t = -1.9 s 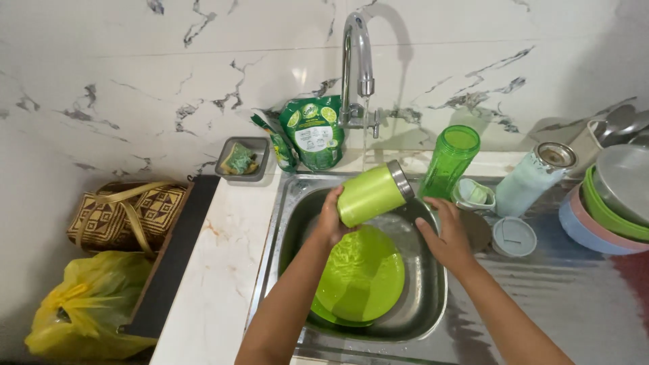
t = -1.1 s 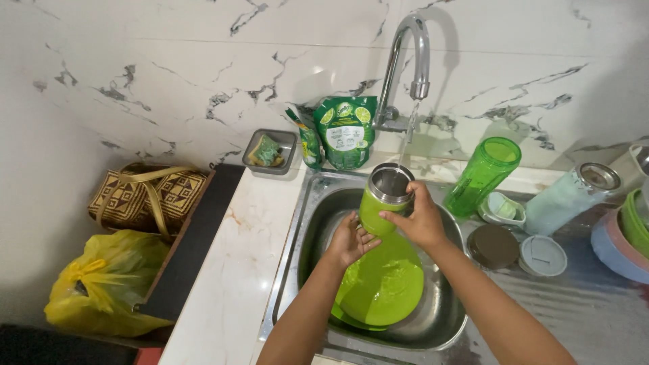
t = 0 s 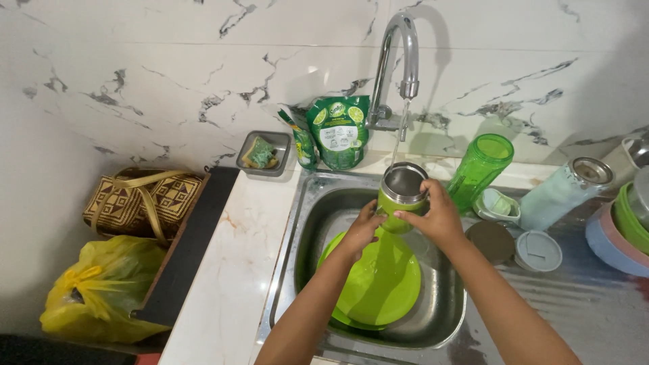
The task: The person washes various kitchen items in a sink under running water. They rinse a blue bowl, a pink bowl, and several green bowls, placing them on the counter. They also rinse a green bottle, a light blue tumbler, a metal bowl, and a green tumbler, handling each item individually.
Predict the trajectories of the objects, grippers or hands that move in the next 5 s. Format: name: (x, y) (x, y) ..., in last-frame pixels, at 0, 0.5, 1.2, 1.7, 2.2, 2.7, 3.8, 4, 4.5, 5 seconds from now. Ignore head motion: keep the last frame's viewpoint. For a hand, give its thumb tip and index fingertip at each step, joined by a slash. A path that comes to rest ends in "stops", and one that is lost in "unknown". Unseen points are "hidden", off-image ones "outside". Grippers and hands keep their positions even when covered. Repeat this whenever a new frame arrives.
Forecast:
lime green tumbler with steel rim: (401, 198) (393, 203) (383, 191) (399, 189) (381, 199) (394, 202) (387, 219) (390, 213) (378, 201) (402, 204)
left hand: (386, 214)/(373, 201) (393, 232)/(370, 201) (346, 213)/(349, 207) (366, 211)/(371, 211) (350, 194)/(374, 199) (360, 186)/(376, 192) (359, 195)/(372, 209) (358, 193)/(373, 203) (345, 187)/(353, 194) (413, 204)/(388, 161)
right hand: (399, 215)/(423, 190) (392, 221)/(416, 195) (383, 212)/(408, 191) (390, 211)/(417, 192) (389, 216)/(411, 194) (387, 172)/(393, 192) (395, 199)/(393, 201) (394, 198)/(389, 200) (416, 185)/(406, 184) (427, 212)/(411, 218)

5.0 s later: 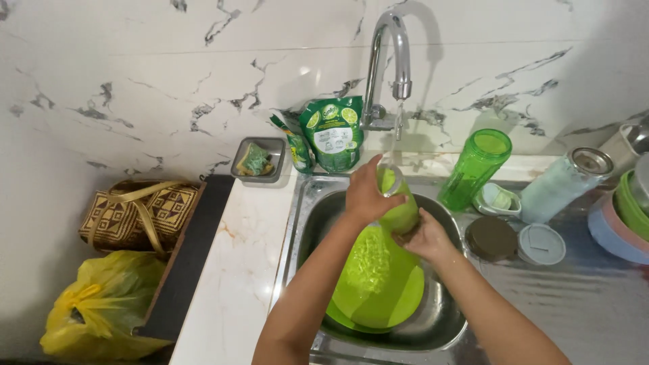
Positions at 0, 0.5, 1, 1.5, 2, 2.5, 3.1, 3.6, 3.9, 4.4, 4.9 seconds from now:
lime green tumbler with steel rim: (396, 200) (386, 200) (386, 208) (371, 190) (398, 212) (393, 196) (396, 205) (390, 205) (396, 201) (383, 202) (392, 210)
left hand: (406, 199)/(379, 157) (379, 179)/(364, 167) (371, 182)/(375, 192) (355, 183)/(373, 186) (371, 201)/(393, 208) (394, 189)/(373, 177) (371, 176)/(369, 175) (397, 177)/(373, 162) (381, 183)/(377, 179) (368, 190)/(378, 195) (380, 197)/(378, 191)
right hand: (422, 205)/(407, 212) (420, 189)/(419, 196) (391, 172)/(404, 182) (377, 188)/(386, 156) (419, 163)/(408, 167) (396, 208)/(412, 183) (426, 196)/(397, 206) (384, 221)/(413, 182) (399, 211)/(418, 179) (387, 219)/(386, 188) (390, 174)/(398, 151)

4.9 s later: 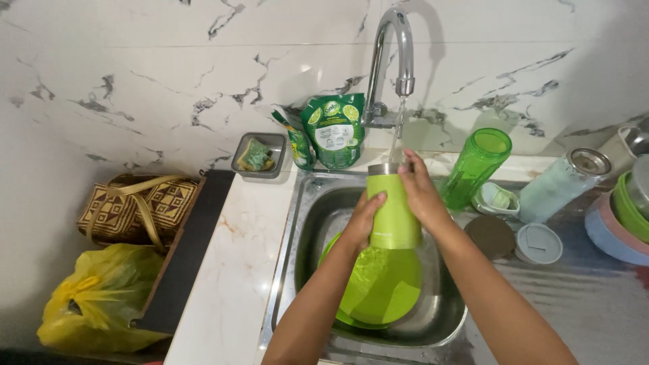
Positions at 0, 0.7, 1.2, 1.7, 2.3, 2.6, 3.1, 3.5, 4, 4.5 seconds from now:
lime green tumbler with steel rim: (393, 206) (394, 193) (397, 188) (403, 197) (394, 207) (402, 201) (406, 202) (398, 200) (385, 205) (389, 204)
left hand: (382, 193)/(380, 187) (398, 195)/(377, 163) (394, 202)/(380, 163) (406, 196)/(388, 181) (399, 200)/(404, 206) (412, 186)/(387, 197) (410, 175)/(386, 157) (391, 188)/(381, 175) (365, 182)/(381, 190) (381, 188)/(384, 191)
right hand: (394, 169)/(401, 148) (392, 218)/(407, 184) (389, 224)/(414, 176) (393, 230)/(422, 183) (396, 235)/(411, 190) (396, 234)/(417, 183) (407, 224)/(424, 184) (411, 213)/(415, 184) (405, 202)/(400, 204) (391, 196)/(395, 164)

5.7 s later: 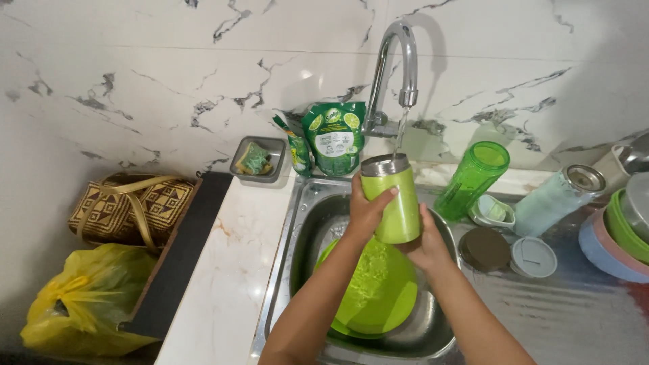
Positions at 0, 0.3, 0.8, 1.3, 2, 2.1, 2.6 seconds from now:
lime green tumbler with steel rim: (391, 200) (408, 197) (408, 209) (412, 214) (395, 253) (399, 256) (395, 251)
left hand: (398, 190)/(371, 170) (414, 197)/(384, 156) (380, 199)/(382, 187) (379, 206)/(382, 210) (374, 251)/(379, 247) (372, 255)/(378, 248) (374, 236)/(383, 242)
right hand: (423, 203)/(406, 205) (438, 190)/(411, 195) (443, 200)/(421, 200) (444, 213)/(436, 196) (402, 276)/(403, 213) (406, 279)/(405, 218) (393, 284)/(390, 220)

